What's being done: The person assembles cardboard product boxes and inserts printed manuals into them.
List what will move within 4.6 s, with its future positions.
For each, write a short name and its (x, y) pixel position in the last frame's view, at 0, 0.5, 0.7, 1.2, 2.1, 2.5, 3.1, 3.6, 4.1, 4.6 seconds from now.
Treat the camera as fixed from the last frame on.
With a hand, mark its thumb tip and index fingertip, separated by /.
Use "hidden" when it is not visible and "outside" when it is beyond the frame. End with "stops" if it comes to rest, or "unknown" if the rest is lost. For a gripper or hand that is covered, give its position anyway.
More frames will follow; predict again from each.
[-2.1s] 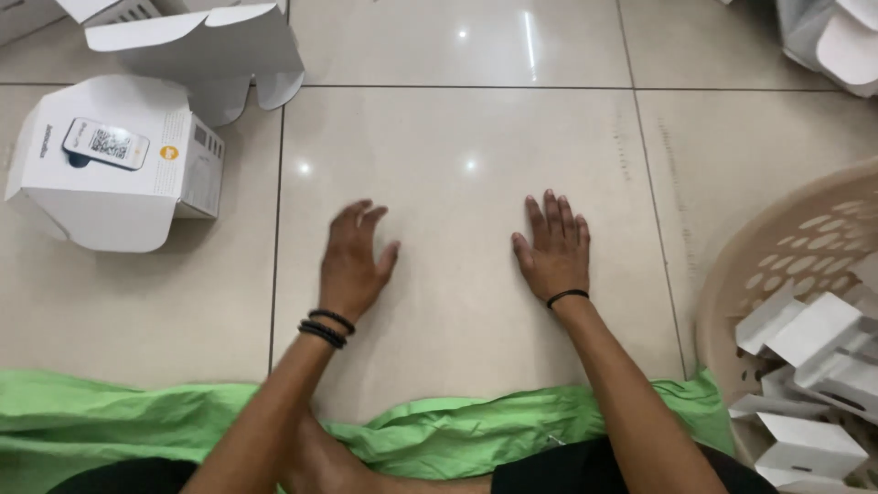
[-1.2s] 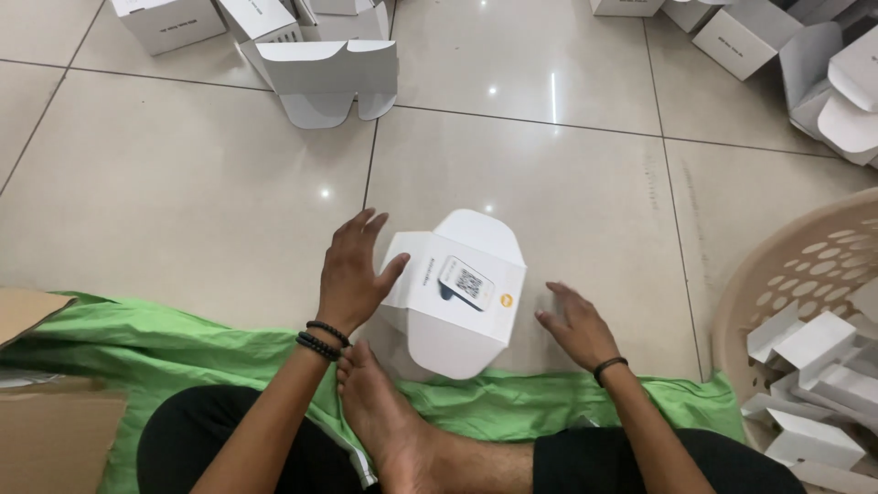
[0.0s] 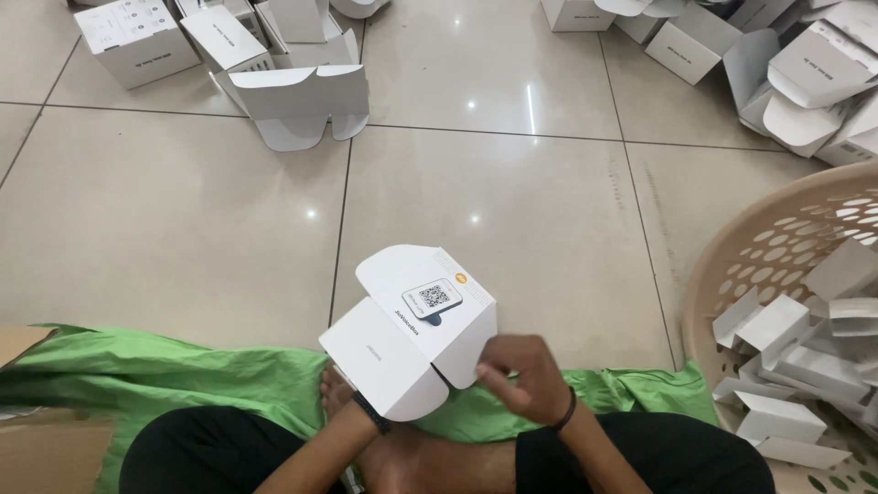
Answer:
white product box with QR picture: (412, 327) (458, 292) (467, 284) (450, 306) (434, 320) stops
white booklet with Jio logo: hidden hidden hidden hidden outside outside (143, 403) (127, 409) (125, 414) (119, 420)
left hand: (442, 380)/(441, 356) (468, 374)/(467, 354) (481, 378)/(476, 352) (459, 351)/(469, 335) outside outside outside outside outside outside
right hand: (480, 366)/(490, 374) (483, 360)/(489, 293) (480, 344)/(487, 293) (476, 324)/(466, 301) outside outside/(82, 457) (148, 418)/(152, 414) (134, 426)/(134, 423) (134, 431)/(135, 426) (128, 437)/(129, 432)

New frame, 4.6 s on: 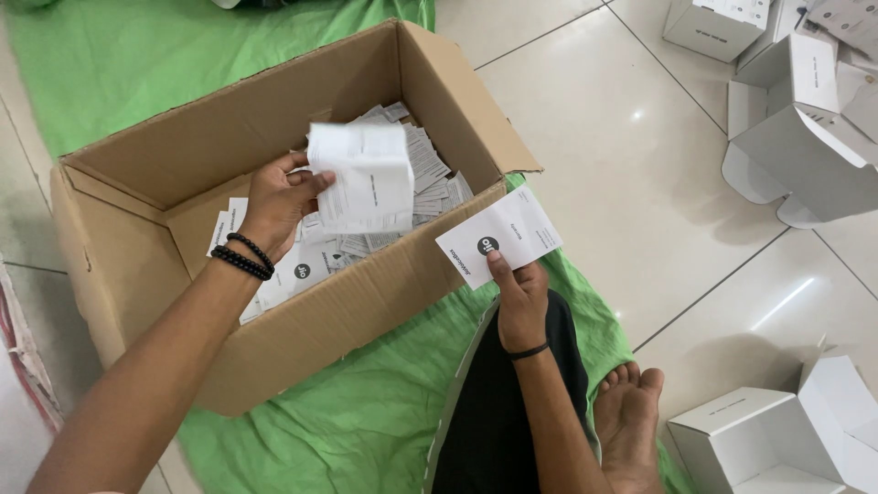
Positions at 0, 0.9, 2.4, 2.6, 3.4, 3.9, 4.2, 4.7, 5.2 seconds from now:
white booklet with Jio logo: (498, 237) (677, 388) outside outside outside (743, 447) outside (795, 484) (790, 488)
fold-out printed manual: (362, 178) (552, 297) (846, 461) (871, 449) (830, 454) (814, 489) (769, 432) (751, 435) (761, 447)
left hand: (333, 185)/(324, 158) (524, 223)/(528, 223) (795, 400)/(796, 396) (788, 391)/(792, 387) (818, 390)/(824, 357) (736, 407)/(727, 408) (756, 403)/(758, 401) (759, 444)/(750, 425) (772, 444)/(771, 408)
right hand: (495, 254)/(489, 248) (636, 396)/(653, 350) outside outside outside (762, 467)/(731, 444) outside/(827, 484) outside/(780, 455) outside/(784, 473)

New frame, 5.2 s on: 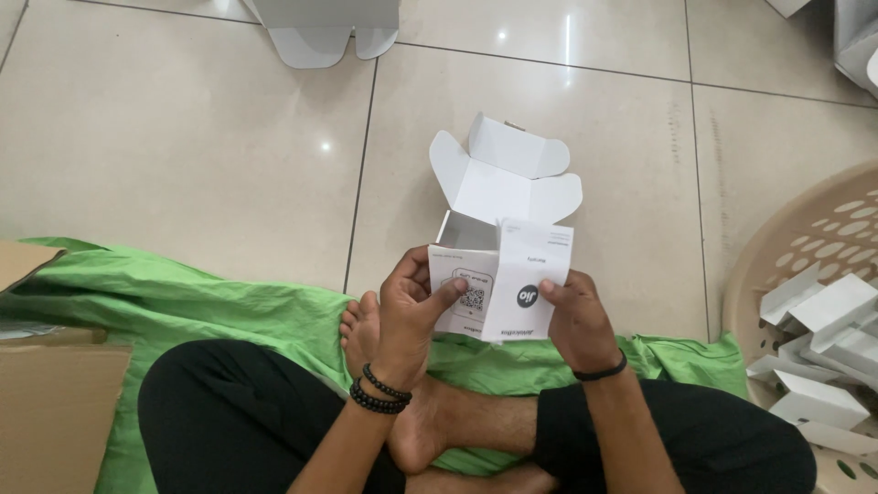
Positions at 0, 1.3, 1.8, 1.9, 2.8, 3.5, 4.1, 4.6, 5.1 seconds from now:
white product box with QR picture: (491, 217) (478, 239) (479, 247) stops
white booklet with Jio logo: (531, 281) (463, 265) (470, 293) stops
small clear packet: hidden hidden hidden hidden outside (435, 290) (527, 283) (527, 283) hidden
folded white cardboard insert with slot: hidden hidden hidden hidden hidden hidden (830, 287) (769, 244) (481, 259)
left hand: (463, 284)/(449, 250) (440, 278)/(430, 248) (247, 314)/(231, 282) (42, 388)/(25, 363) outside (411, 349)/(409, 304) (671, 385)/(681, 354) (632, 336)/(638, 301) (463, 251)/(470, 222)
right hand: (544, 283)/(522, 273) (473, 276)/(496, 222) (264, 337)/(252, 272) (108, 419)/(60, 366) outside (436, 284)/(437, 268) (792, 300)/(861, 282) (788, 268)/(773, 262) (529, 266)/(532, 252)

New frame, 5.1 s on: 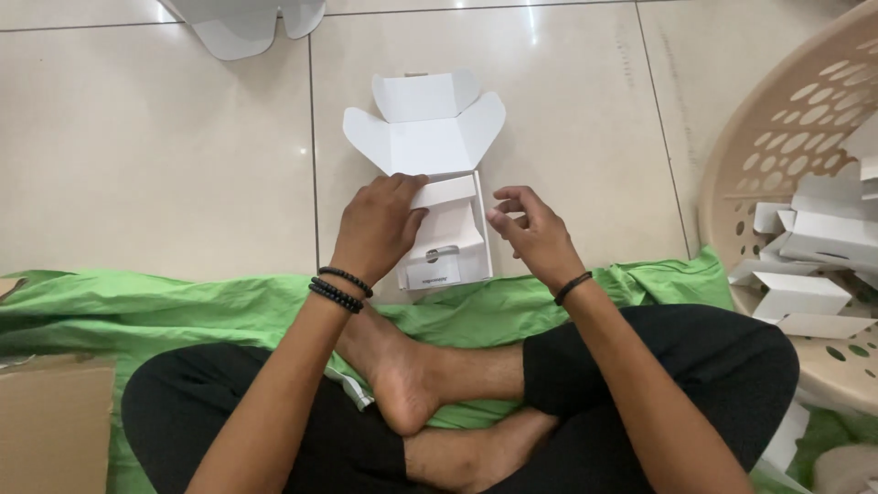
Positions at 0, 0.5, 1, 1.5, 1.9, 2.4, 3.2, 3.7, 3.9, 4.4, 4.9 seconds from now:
white product box with QR picture: (436, 206) (436, 206) (449, 208) (464, 201) (464, 201) (464, 201) (464, 201) (456, 197) (457, 199) (449, 201) (446, 203)
folded white cardboard insert with slot: (443, 217) (457, 205) (455, 220) (457, 202) (457, 202) (457, 202) (457, 202) (457, 202) (457, 202) (457, 202) hidden
white cardboard insert with round hole: (785, 436) (785, 436) (785, 436) (785, 436) (846, 429) (841, 359) (465, 203) (452, 224) (454, 224) (451, 225) (451, 217)
left hand: (421, 212)/(422, 181) (439, 196)/(440, 170) (421, 203)/(432, 193) (828, 341)/(852, 312) (863, 369)/outside (804, 406)/(874, 292) (450, 210)/(400, 169) (438, 220)/(409, 173) (449, 236)/(420, 178) (457, 291)/(441, 204) (457, 272)/(446, 200)
right hand: (491, 214)/(495, 201) (566, 237)/(564, 220) (484, 318)/(469, 281) (841, 405)/(848, 383) (850, 455)/(853, 444) (826, 296)/(858, 258) (495, 223)/(520, 180) (482, 244)/(509, 198) (479, 247)/(506, 197) (477, 251)/(492, 198) (476, 234)/(491, 201)

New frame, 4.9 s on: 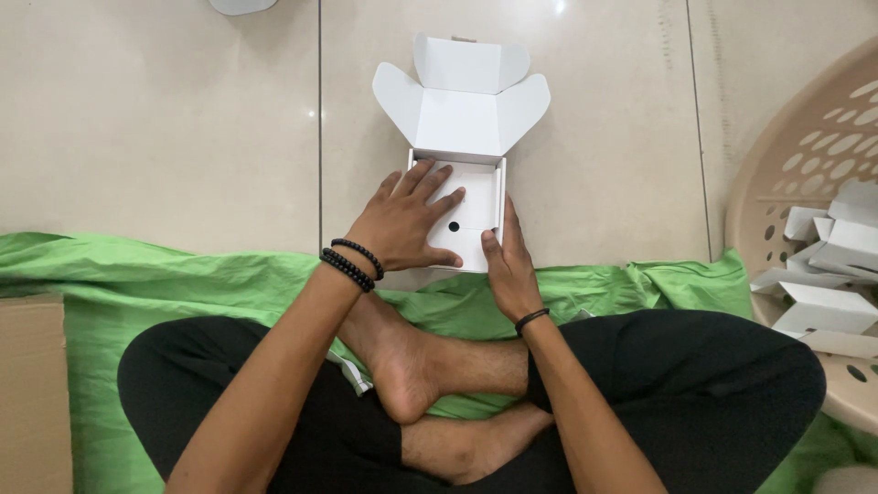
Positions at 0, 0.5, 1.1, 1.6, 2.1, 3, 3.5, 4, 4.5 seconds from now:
white product box with QR picture: (458, 192) (457, 183) (471, 147) (484, 133) (498, 131) (471, 146) (470, 166) (473, 172) (475, 114)
white cardboard insert with round hole: (464, 213) (463, 190) (469, 148) (469, 148) hidden hidden hidden hidden hidden
left hand: (464, 266)/(458, 188) (428, 213)/(437, 195) (365, 42)/(412, 51) (389, 109)/(432, 83) (484, 130)/(478, 113) (401, 174)/(396, 136) (413, 183)/(403, 150) (426, 182)/(415, 157) (424, 229)/(397, 174)
right hand: (488, 228)/(506, 193) (480, 237)/(504, 187) (597, 12)/(530, 7) (640, 88)/(549, 66) (551, 135)/(557, 90) (525, 155)/(537, 99) (525, 148)/(538, 107) (504, 179)/(512, 142) (495, 198)/(497, 168)

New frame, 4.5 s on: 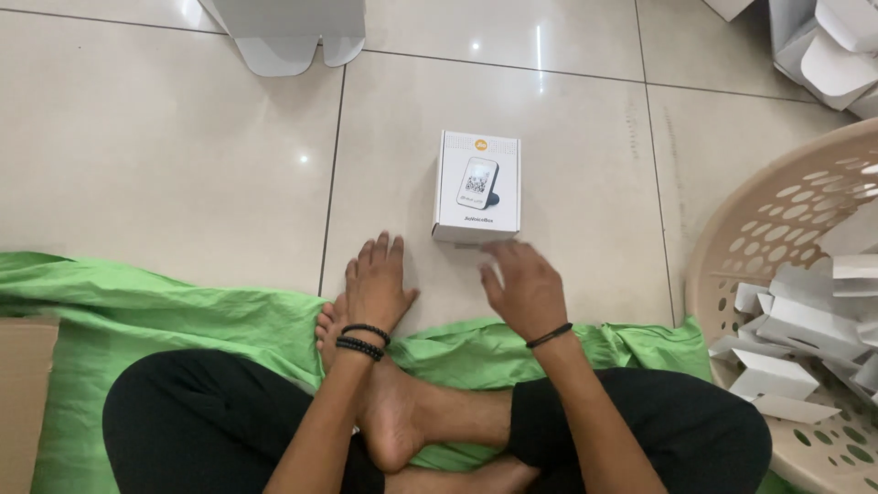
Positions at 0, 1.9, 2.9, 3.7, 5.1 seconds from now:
right hand: (491, 262)/(494, 235) (542, 225)/(549, 190) (680, 93)/(713, 58) (653, 93)/(655, 94) (652, 21)/(664, 33)

